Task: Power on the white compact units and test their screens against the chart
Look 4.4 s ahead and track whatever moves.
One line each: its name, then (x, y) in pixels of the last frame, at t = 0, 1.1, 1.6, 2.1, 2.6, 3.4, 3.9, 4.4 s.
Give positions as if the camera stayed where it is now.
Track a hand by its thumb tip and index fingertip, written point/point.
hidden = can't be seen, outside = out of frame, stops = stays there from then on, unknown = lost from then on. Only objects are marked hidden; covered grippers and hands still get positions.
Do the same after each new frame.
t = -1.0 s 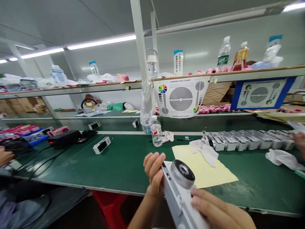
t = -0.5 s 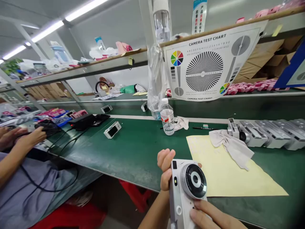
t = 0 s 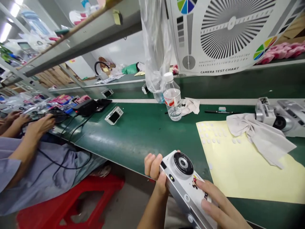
white compact camera: (187, 190) (191, 190) (211, 155) (212, 145) stops
right hand: (199, 216)/(193, 207) (212, 213)/(204, 202) (226, 157)/(220, 137) (219, 151)/(218, 133) (224, 148)/(220, 133) (226, 147)/(221, 133) (223, 146)/(220, 135) (224, 146)/(220, 135)

